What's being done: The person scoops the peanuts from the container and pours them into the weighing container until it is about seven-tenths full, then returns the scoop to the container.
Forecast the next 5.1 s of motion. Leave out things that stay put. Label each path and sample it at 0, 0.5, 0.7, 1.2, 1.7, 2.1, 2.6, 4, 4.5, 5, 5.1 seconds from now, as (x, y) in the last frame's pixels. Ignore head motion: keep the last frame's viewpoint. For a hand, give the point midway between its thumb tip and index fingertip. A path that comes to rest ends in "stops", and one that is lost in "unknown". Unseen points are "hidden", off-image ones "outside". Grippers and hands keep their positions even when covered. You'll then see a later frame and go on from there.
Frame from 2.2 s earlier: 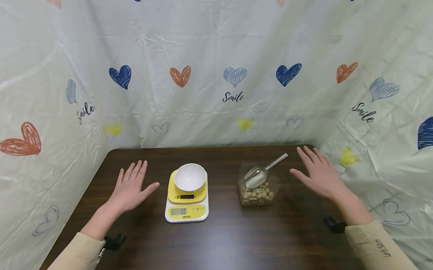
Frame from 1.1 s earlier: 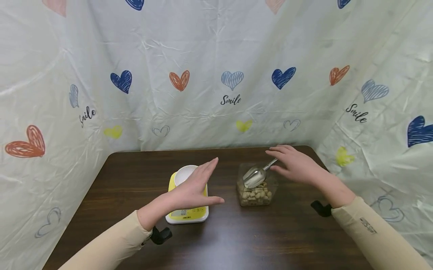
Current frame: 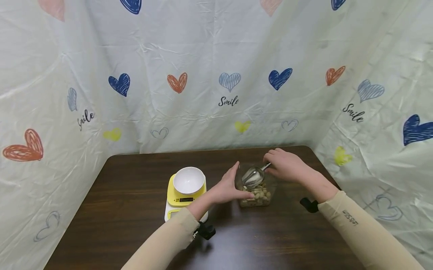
metal scoop: (256, 175) (257, 174) (260, 170) (264, 171) (262, 175) (261, 176) (261, 178) stops

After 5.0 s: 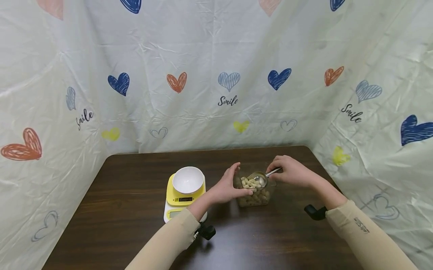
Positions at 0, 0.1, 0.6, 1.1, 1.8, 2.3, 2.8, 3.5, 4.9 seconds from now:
metal scoop: (258, 180) (258, 179) (261, 178) (263, 178) (263, 177) (263, 177) (264, 175) (272, 172) (266, 169)
scoopful of peanuts: (250, 182) (250, 182) (251, 181) (252, 181) (253, 180) (253, 179) (256, 177) (263, 174) (256, 170)
left hand: (252, 176) (252, 176) (252, 176) (252, 176) (252, 177) (252, 177) (252, 177) (252, 176) (189, 175)
right hand: (274, 177) (274, 176) (277, 174) (279, 174) (281, 174) (281, 173) (284, 170) (292, 170) (287, 169)

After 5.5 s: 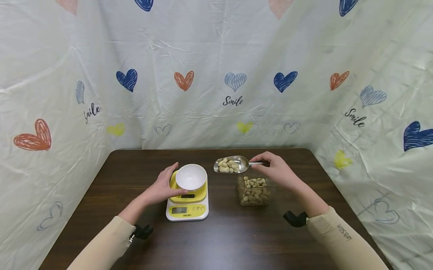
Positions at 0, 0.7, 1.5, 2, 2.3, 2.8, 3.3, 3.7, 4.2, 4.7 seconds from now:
metal scoop: (236, 164) (216, 164) (212, 166) (214, 165) (215, 164) (228, 154) (253, 155) (268, 160) (267, 170) (265, 173)
scoopful of peanuts: (228, 165) (209, 165) (206, 169) (192, 181) stops
left hand: (187, 177) (191, 179) (192, 179) (192, 179) (192, 179) (190, 174) (209, 172) (235, 175) (248, 178) (251, 177)
right hand: (257, 164) (235, 163) (230, 164) (231, 162) (232, 161) (247, 154) (273, 156) (288, 160) (285, 168) (281, 169)

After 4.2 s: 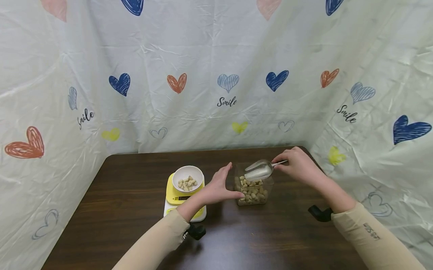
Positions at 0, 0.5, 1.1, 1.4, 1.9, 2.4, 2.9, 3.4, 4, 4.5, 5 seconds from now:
metal scoop: (262, 169) (260, 172) (254, 174) (254, 178) (253, 180) (255, 180) (257, 176) (257, 175) (257, 174) (257, 173) (260, 171)
right hand: (280, 166) (276, 167) (266, 169) (266, 174) (265, 175) (268, 175) (272, 172) (273, 170) (275, 169) (274, 169) (277, 167)

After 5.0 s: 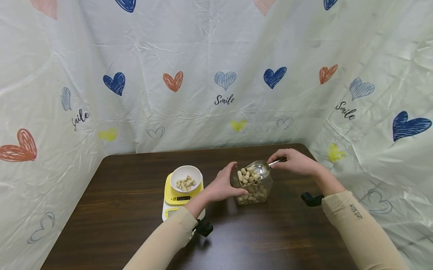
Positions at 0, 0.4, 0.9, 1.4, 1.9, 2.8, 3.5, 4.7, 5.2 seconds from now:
metal scoop: (258, 170) (263, 168) (268, 168) (269, 165) (258, 164) (225, 164) (208, 166) (207, 165) (225, 160)
scoopful of peanuts: (249, 175) (253, 172) (257, 171) (257, 169) (246, 167) (214, 168) (198, 169) (186, 180) (186, 180)
left hand: (248, 177) (248, 176) (248, 176) (242, 174) (217, 168) (184, 179) (185, 180) (186, 181) (185, 174)
right hand: (275, 165) (280, 163) (288, 164) (289, 163) (278, 162) (245, 163) (226, 163) (224, 161) (242, 158)

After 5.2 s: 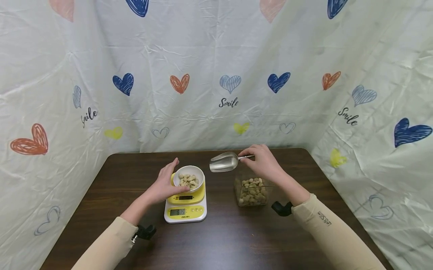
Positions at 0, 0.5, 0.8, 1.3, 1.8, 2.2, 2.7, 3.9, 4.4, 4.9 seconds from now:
metal scoop: (228, 161) (253, 158) (263, 161) (263, 169) (262, 171) (262, 172) (262, 175) (257, 181) (257, 177) (258, 176)
left hand: (189, 173) (212, 171) (227, 172) (244, 178) (249, 178) stops
right hand: (245, 159) (271, 156) (282, 158) (280, 164) (278, 166) (277, 166) (273, 167) (271, 178) (272, 172) (271, 170)

